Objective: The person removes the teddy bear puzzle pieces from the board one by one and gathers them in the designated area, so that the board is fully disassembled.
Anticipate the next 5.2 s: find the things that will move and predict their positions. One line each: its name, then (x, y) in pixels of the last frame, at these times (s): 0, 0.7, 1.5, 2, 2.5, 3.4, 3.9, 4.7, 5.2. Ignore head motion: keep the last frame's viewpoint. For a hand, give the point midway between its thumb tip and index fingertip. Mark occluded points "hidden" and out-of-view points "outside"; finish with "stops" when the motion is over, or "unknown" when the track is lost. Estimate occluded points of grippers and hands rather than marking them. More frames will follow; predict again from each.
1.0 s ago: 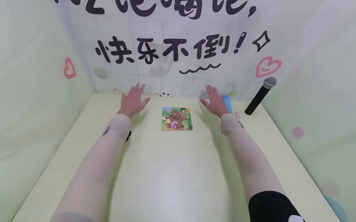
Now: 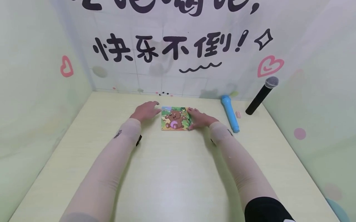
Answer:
blue and green corner puzzle piece: (166, 110) (166, 110) (166, 110) (166, 110) (166, 110) (168, 110) (167, 110) (161, 109) (153, 109)
left hand: (160, 106) (166, 110) (166, 112) (166, 111) (166, 111) (167, 111) (165, 111) (158, 109) (151, 109)

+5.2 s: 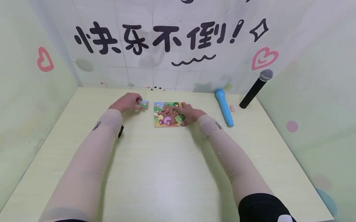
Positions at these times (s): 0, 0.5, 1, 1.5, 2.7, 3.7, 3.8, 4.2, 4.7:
left hand: (142, 105) (136, 104) (136, 105) (136, 105) (149, 103) (162, 108) (162, 108) (164, 108) (165, 108)

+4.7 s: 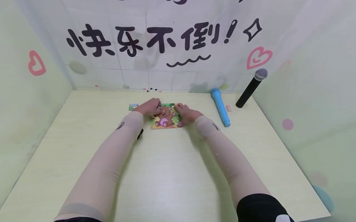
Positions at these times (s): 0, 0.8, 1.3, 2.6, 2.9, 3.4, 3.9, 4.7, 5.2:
brown and green bear-head puzzle piece: (165, 107) (163, 107) (164, 108) (164, 108) (165, 107) (161, 107) (150, 106) (132, 104) (121, 105)
left hand: (161, 109) (163, 107) (164, 107) (164, 109) (164, 109) (159, 108) (146, 106) (130, 104) (118, 105)

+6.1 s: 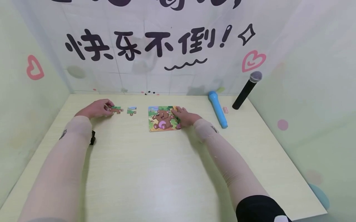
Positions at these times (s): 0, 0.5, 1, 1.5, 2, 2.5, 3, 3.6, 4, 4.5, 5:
left hand: (112, 111) (113, 109) (119, 108) (128, 107) (151, 109) (167, 115) (169, 114) (170, 112) stops

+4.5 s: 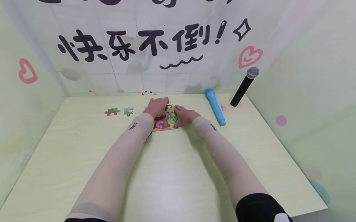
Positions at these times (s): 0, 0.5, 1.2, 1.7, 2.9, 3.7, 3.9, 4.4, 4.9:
yellow-green and dark green corner puzzle piece: (169, 108) (168, 108) (154, 107) (137, 108) (98, 111) (96, 114) stops
left hand: (167, 109) (168, 111) (154, 109) (136, 108) (93, 111) (92, 113) (91, 113) (106, 105) (136, 109)

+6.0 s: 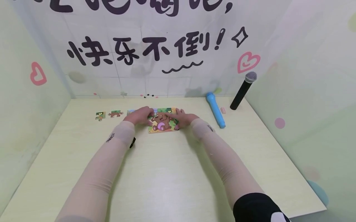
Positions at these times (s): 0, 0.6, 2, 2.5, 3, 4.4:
green and brown bear-paw puzzle piece: (154, 119) (154, 119) (153, 119) (153, 118) (153, 118) (142, 118)
left hand: (153, 121) (153, 121) (153, 120) (153, 120) (153, 120) (139, 118)

